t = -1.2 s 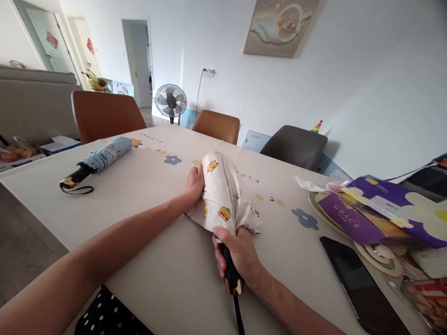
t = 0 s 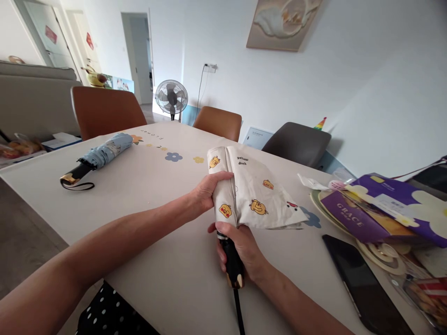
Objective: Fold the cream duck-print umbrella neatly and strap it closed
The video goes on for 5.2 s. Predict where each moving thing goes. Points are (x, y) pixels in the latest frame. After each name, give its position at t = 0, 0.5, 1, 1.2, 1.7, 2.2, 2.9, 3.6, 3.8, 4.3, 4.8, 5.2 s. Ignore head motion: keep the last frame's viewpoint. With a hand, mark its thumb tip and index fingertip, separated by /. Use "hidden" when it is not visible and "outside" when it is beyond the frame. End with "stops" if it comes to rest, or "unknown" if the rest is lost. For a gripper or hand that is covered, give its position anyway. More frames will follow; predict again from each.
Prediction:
cream duck-print umbrella: (228, 203) (234, 203) (239, 205) (240, 205) (236, 198) (232, 200) (243, 210) (244, 204) (245, 202) (241, 200) (237, 198) (234, 201)
left hand: (234, 174)/(237, 174) (235, 170)/(239, 176) (231, 186)/(227, 179) (237, 193)/(239, 184) (263, 227)/(265, 227) (271, 206)/(266, 213) (263, 188)/(259, 188) (239, 150)/(246, 153) (238, 151)/(245, 154) (202, 174)/(205, 176) (195, 182)/(199, 182) (201, 188)/(199, 187)
right hand: (217, 222)/(211, 232) (220, 221)/(222, 231) (229, 211)/(225, 219) (228, 211)/(226, 222) (232, 212)/(225, 218) (230, 214)/(230, 224) (229, 217)/(227, 226) (232, 210)/(232, 222) (233, 209)/(234, 221) (241, 203)/(233, 217) (237, 204)/(233, 221) (231, 209)/(229, 226)

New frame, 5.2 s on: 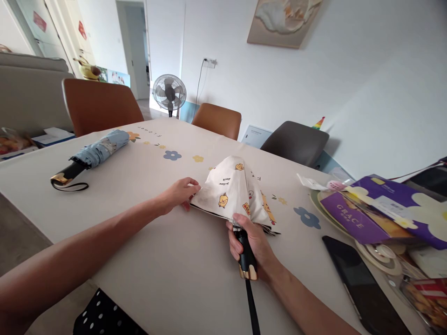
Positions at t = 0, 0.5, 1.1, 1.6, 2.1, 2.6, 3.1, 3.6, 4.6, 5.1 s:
left hand: (201, 189)/(200, 188) (201, 194)/(205, 175) (203, 186)/(204, 181) (203, 192)/(204, 187) (199, 188)/(201, 182) (241, 197)/(234, 187) (244, 189)/(236, 190) (251, 185)/(246, 191) (246, 188)/(244, 185) (247, 187)/(243, 185)

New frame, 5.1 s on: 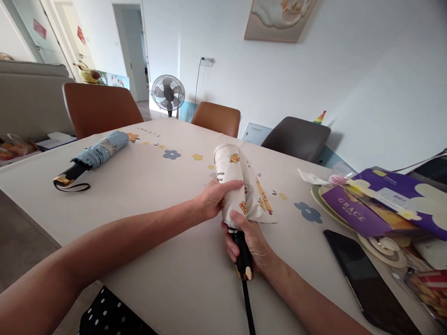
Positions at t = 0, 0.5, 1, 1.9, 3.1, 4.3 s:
left hand: (244, 183)/(242, 181) (244, 177)/(242, 177) (240, 169)/(242, 185) (232, 164)/(234, 168) (219, 155)/(221, 165) (260, 174)/(266, 174)
right hand: (230, 210)/(225, 231) (232, 210)/(230, 234) (235, 212)/(237, 240) (230, 217)/(231, 237) (225, 215)/(225, 234) (230, 209)/(227, 227)

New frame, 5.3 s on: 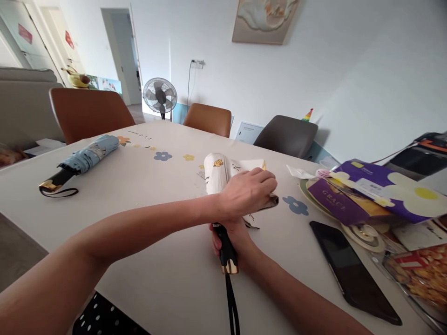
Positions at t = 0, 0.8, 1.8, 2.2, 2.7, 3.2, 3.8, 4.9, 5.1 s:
cream duck-print umbrella: (223, 194) (220, 194) (217, 197) (213, 197) (212, 197) (212, 197) stops
left hand: (264, 190)/(267, 193) (189, 183)/(191, 179) (197, 171)/(197, 179) (198, 171)/(198, 179) (193, 166)/(194, 176) (191, 165)/(192, 173) (191, 162)/(191, 173) (190, 170)/(191, 175) (192, 174)/(193, 177)
right hand: (214, 214)/(213, 227) (217, 204)/(214, 221) (216, 205)/(212, 226) (213, 207)/(211, 229) (214, 206)/(211, 228) (214, 206)/(211, 228) (217, 203)/(212, 225) (219, 202)/(214, 223) (221, 200)/(214, 224)

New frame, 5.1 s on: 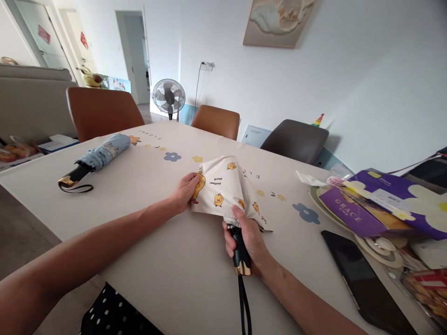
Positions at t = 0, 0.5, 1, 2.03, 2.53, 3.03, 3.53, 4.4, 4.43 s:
cream duck-print umbrella: (227, 199) (225, 203) (228, 201) (231, 205) (226, 201) (228, 200) (245, 197) (241, 200) (241, 200)
left hand: (203, 177)/(203, 179) (216, 155)/(208, 159) (210, 153)/(207, 160) (225, 173)/(218, 183) unknown
right hand: (234, 205)/(226, 228) (227, 208)/(223, 235) (230, 208)/(226, 233) (227, 215)/(223, 237) (222, 215)/(221, 238) (223, 216)/(223, 237) (234, 204)/(233, 222) (232, 205)/(225, 221) (232, 205)/(227, 222)

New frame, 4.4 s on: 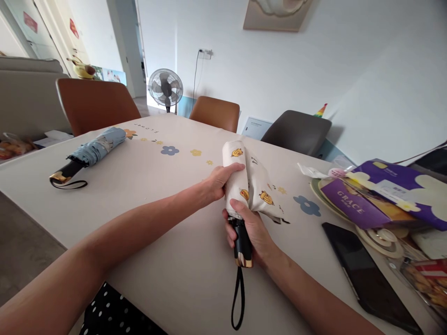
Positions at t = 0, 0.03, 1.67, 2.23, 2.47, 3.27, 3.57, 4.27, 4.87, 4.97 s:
left hand: (247, 166)/(244, 170) (247, 166)/(244, 170) (254, 215)/(267, 219) (287, 179)/(289, 185) (241, 169)/(245, 175) (208, 190)/(209, 173) (208, 192)/(214, 167) (210, 186)/(218, 183) (210, 191)/(213, 183) (210, 190)/(213, 182)
right hand: (232, 199)/(224, 216) (232, 200)/(226, 217) (224, 216)/(226, 224) (229, 211)/(227, 224) (225, 206)/(225, 221) stops

